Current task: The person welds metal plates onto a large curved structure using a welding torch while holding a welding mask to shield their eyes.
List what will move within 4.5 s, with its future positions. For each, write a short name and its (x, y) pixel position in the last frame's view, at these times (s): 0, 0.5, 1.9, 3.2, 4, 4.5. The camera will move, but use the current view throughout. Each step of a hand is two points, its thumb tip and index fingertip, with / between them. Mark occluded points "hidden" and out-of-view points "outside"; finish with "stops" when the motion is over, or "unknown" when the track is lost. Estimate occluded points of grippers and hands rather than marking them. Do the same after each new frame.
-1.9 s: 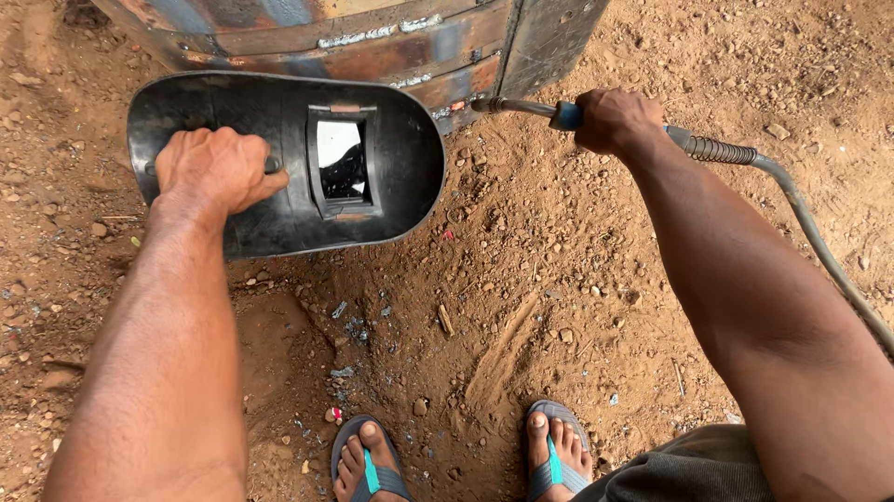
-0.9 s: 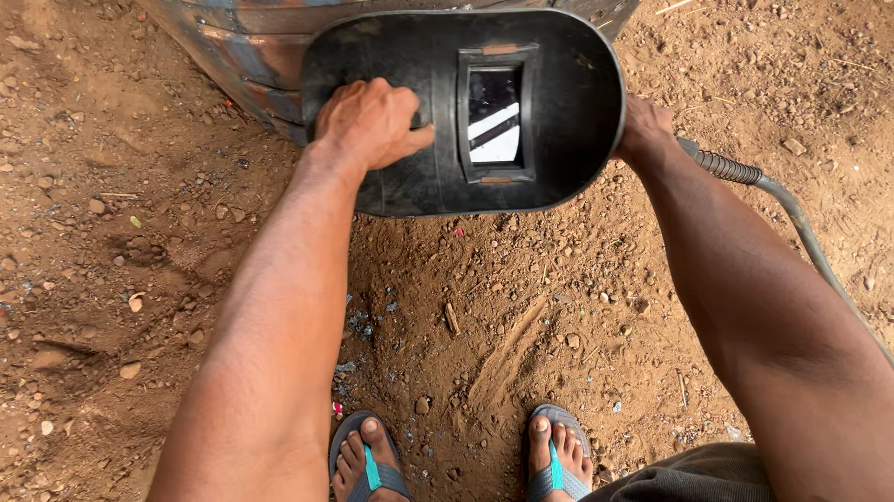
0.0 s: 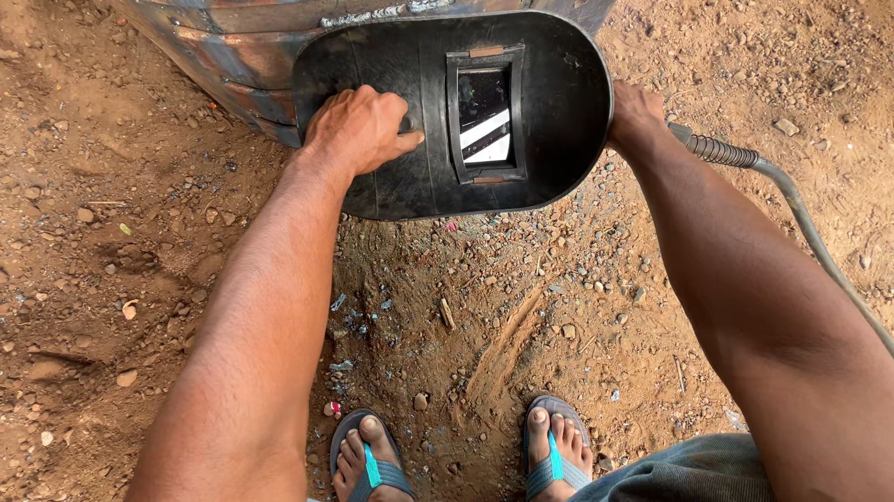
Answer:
black handheld welding mask: (453, 114) (454, 111) (455, 113) (338, 164) (311, 169) (354, 146)
welding torch with blue handle and hose: (626, 120) (628, 119) (627, 121) (621, 112) (613, 112) (607, 115)
left hand: (416, 137)/(389, 129) (420, 136)/(389, 128) (421, 137)/(390, 126) (320, 184)/(295, 167) (296, 195)/(270, 179) (333, 176)/(315, 145)
right hand: (587, 116)/(606, 126) (589, 114)/(602, 120) (585, 126)/(610, 127) (609, 119)/(607, 114) (597, 122)/(600, 116) (597, 124)/(594, 116)

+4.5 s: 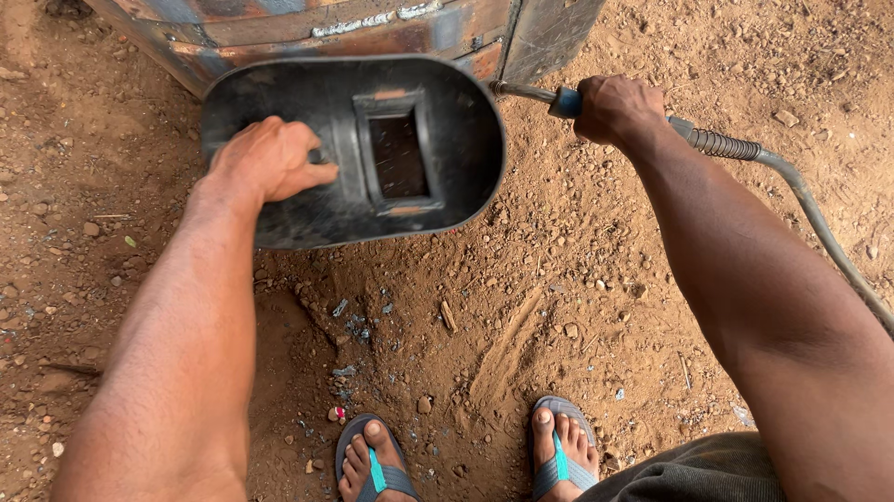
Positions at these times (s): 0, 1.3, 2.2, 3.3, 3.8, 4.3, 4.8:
black handheld welding mask: (353, 151) (461, 120) (456, 126) (330, 168) (429, 113) (465, 118) (466, 119)
welding torch with blue handle and hose: (608, 112) (635, 119) (630, 116) (612, 110) (612, 113) (635, 122) (635, 123)
left hand: (334, 180)/(315, 151) (416, 150)/(402, 124) (411, 153)/(400, 128) (315, 193)/(294, 172) (396, 146)/(378, 134) (419, 150)/(408, 125) (419, 150)/(409, 126)
right hand: (598, 121)/(594, 112) (594, 112)/(609, 116) (593, 106)/(610, 122) (597, 120)/(599, 112) (575, 116)/(606, 126) (592, 111)/(611, 117) (589, 112)/(610, 121)

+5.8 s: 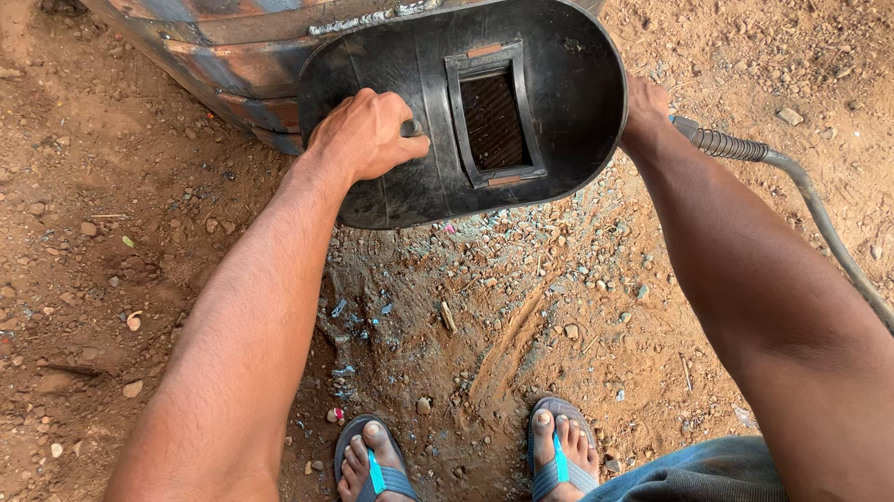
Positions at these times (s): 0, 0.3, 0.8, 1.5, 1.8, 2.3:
black handheld welding mask: (462, 113) (462, 112) (390, 147) (253, 192) (253, 193) (230, 208)
welding torch with blue handle and hose: (637, 116) (637, 115) (616, 106) (620, 103) (616, 104) (605, 124)
left hand: (418, 147)/(404, 121) (418, 147)/(404, 121) (362, 173)/(342, 153) (253, 219)/(232, 196) (253, 221)/(233, 196) (233, 236)/(218, 211)
right hand: (592, 107)/(613, 114) (592, 105)/(610, 114) (605, 116)/(605, 110) (609, 110)/(605, 106) (607, 110)/(603, 106) (587, 149)/(580, 145)

